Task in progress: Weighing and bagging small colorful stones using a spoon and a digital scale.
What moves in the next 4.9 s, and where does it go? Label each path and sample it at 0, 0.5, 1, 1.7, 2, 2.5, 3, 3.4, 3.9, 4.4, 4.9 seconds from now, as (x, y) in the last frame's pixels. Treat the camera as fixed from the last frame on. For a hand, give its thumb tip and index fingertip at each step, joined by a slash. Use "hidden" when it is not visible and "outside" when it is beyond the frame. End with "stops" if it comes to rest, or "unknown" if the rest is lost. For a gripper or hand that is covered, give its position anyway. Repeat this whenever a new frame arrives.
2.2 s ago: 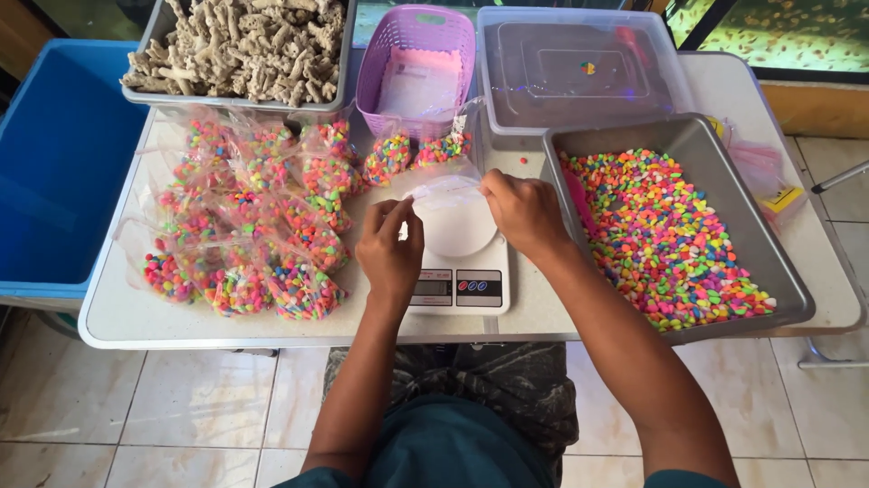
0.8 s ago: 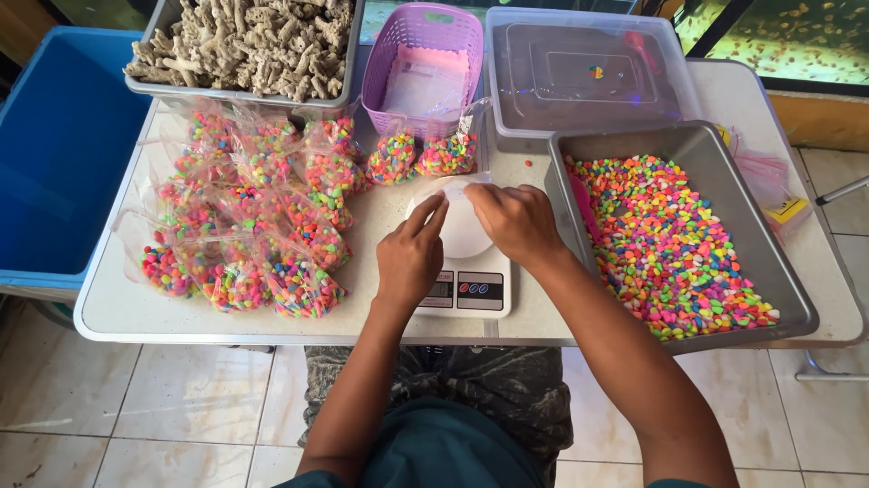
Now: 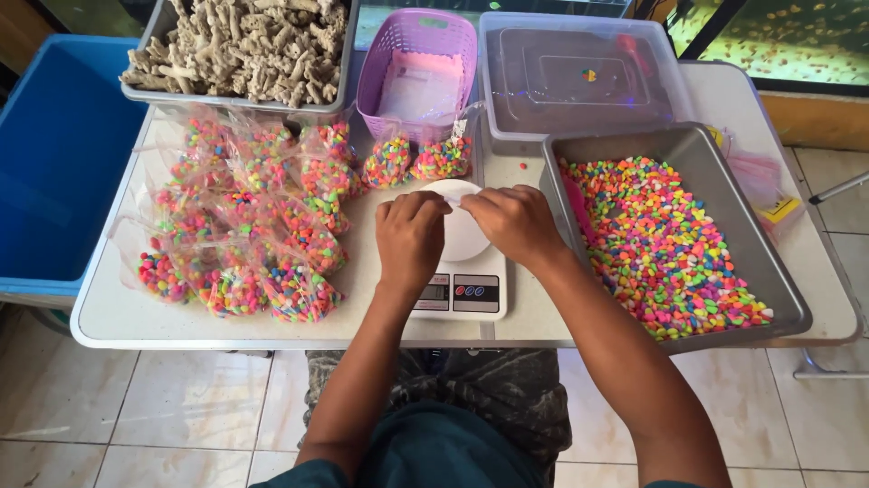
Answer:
clear plastic bag: (452, 202) (449, 197) (446, 197) (444, 197) (444, 203) (457, 215) (450, 209) (448, 213) (458, 214) stops
left hand: (433, 205)/(447, 214) (413, 206)/(425, 214) (448, 215)/(393, 171) (462, 256)/(401, 161) (460, 251)/(402, 162) (463, 268)/(436, 174) (458, 269)/(410, 166) (449, 288)/(409, 181) (453, 272)/(428, 172) (455, 272)/(426, 178) (461, 276)/(430, 180)
right hand: (469, 201)/(466, 204) (474, 195)/(478, 198) (491, 186)/(491, 188) (480, 205)/(478, 215) (479, 209)/(474, 214) (479, 211)/(482, 185) (484, 205)/(479, 189) (485, 207)/(474, 185) (486, 204)/(474, 179) (488, 217)/(474, 181) (482, 215)/(473, 179)

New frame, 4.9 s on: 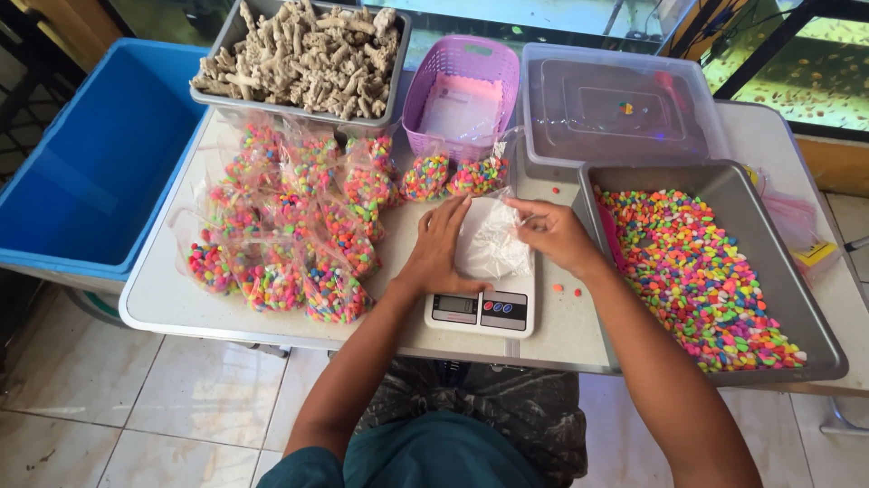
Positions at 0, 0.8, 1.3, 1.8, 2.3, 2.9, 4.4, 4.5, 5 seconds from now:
clear plastic bag: (493, 237) (481, 229) (464, 224) (440, 210) (458, 222) (464, 228) (472, 228) (475, 229) (488, 236)
pink plastic spoon: (610, 233) (610, 233) (636, 220) (639, 238) (633, 246) (631, 256) (644, 230) (642, 225) (557, 220)
left hand: (491, 293)/(470, 198) (480, 284)/(444, 196) (480, 274)/(423, 188) (465, 252)/(398, 188) (471, 264)/(430, 190) (470, 275)/(436, 192) (474, 267)/(440, 190) (476, 266)/(444, 188) (480, 277)/(465, 193)
right hand: (516, 235)/(510, 200) (608, 239)/(611, 236) (639, 229)/(647, 224) (650, 245)/(646, 237) (634, 245)/(640, 260) (640, 261)/(636, 264) (641, 247)/(648, 222) (636, 242)/(642, 213) (556, 236)/(557, 209)

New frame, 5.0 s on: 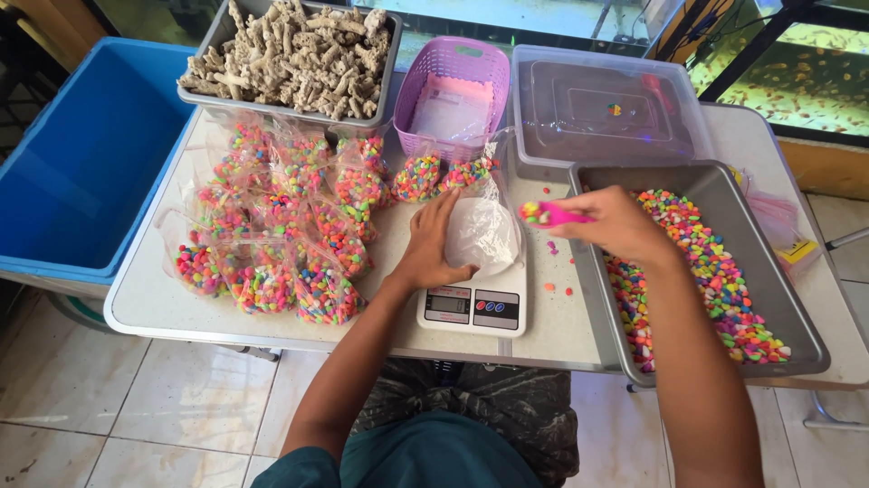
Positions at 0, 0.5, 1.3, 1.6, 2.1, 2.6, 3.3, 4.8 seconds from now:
pink plastic spoon: (550, 214) (526, 216) (540, 221) (546, 214) (531, 217) (543, 214) (527, 216) (547, 192)
left hand: (475, 272)/(459, 189) (473, 273)/(465, 192) (471, 270)/(466, 193) (471, 270)/(467, 193) (473, 271)/(476, 194) (483, 271)/(488, 195) (512, 262)/(504, 179) (506, 191)/(507, 192)
right hand: (549, 231)/(550, 204) (526, 233)/(525, 204) (539, 239)/(539, 210) (541, 230)/(546, 201) (529, 236)/(529, 208) (539, 228)/(539, 198) (536, 229)/(525, 203) (542, 208)/(536, 199)

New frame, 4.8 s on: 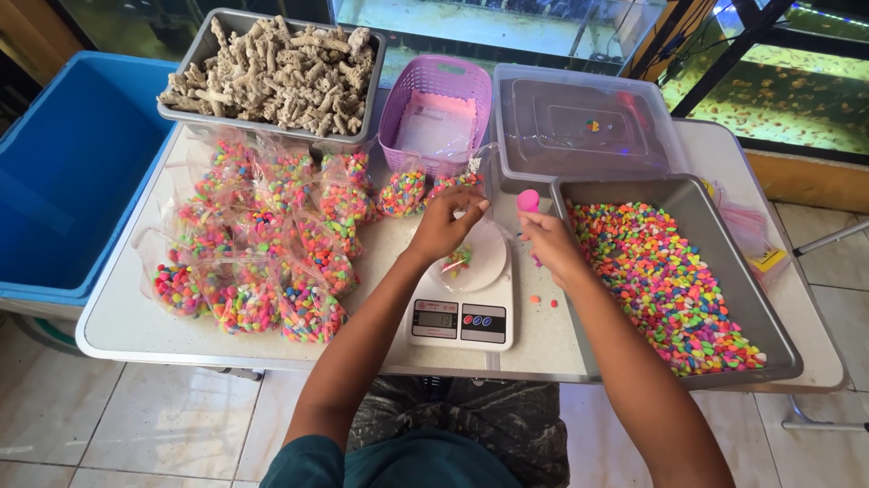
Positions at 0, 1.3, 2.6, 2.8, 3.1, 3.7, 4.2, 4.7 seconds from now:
clear plastic bag: (459, 249) (485, 225) (476, 230) stops
pink plastic spoon: (528, 205) (523, 162) (539, 158) (546, 158) (580, 154) (639, 248) (612, 251) (605, 255)
left hand: (488, 204)/(490, 205) (477, 209)/(484, 197) (489, 257)/(453, 193) (484, 276)/(438, 204) (484, 286)/(443, 208) (469, 253)/(414, 194) (457, 246)/(428, 230) (449, 242)/(439, 232)
right hand: (524, 221)/(518, 211) (508, 208)/(508, 204) (520, 193)/(520, 185) (533, 188)/(528, 180) (565, 181)/(567, 170) (656, 253)/(648, 254) (623, 244)/(622, 251) (615, 250)/(613, 250)

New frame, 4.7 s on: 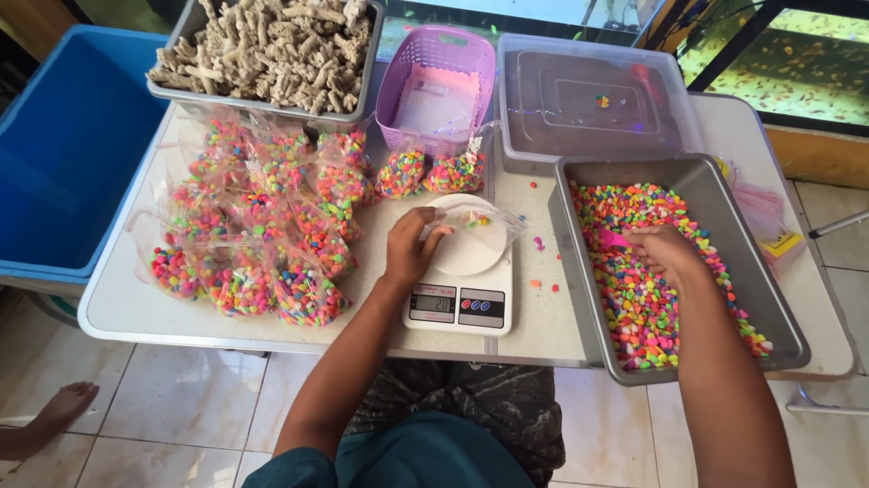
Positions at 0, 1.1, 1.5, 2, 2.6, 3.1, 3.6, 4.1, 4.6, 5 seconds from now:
clear plastic bag: (475, 220) (478, 224) (475, 224) (469, 211) (465, 202) (469, 208) stops
pink plastic spoon: (614, 240) (615, 224) (582, 232) (499, 215) (479, 197) (510, 177) (627, 216) (610, 225) (617, 217) (612, 205)
left hand: (451, 228)/(441, 218) (453, 232)/(439, 225) (454, 236)/(439, 226) (458, 228)/(442, 212) (443, 207)/(447, 194) (442, 209)/(444, 191) (445, 223)/(446, 209) (444, 222)/(441, 206) stops
right hand: (624, 235)/(622, 235) (634, 223)/(642, 232) (610, 237)/(605, 241) (519, 211)/(514, 217) (496, 202)/(487, 196) (536, 195)/(529, 193) (652, 218)/(643, 217) (624, 229)/(616, 225) (636, 224)/(633, 216) (617, 221)/(628, 202)

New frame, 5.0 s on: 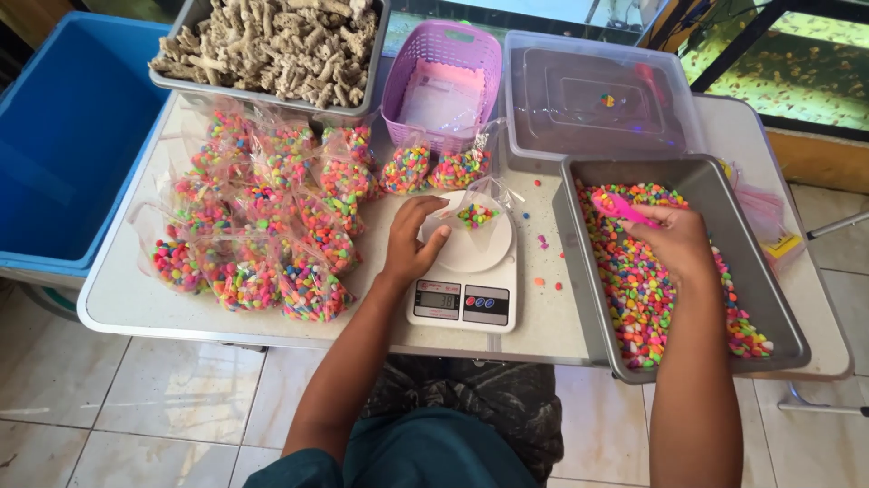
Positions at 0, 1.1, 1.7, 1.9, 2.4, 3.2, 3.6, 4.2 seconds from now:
pink plastic spoon: (618, 207) (486, 206) (638, 206) (634, 228) (609, 232) (616, 230) (624, 228) (636, 212)
left hand: (447, 225)/(446, 206) (455, 221)/(452, 205) (455, 224)/(451, 210) (456, 224)/(452, 211) (456, 222)/(452, 208) (454, 221)/(450, 204) (462, 234)/(450, 203) (460, 235)/(450, 202)
right hand: (623, 223)/(634, 204) (503, 206)/(495, 200) (648, 208)/(659, 210) (653, 230)/(647, 228) (617, 236)/(608, 228) (626, 234)/(624, 223) (623, 243)/(631, 217) (637, 225)/(641, 204)

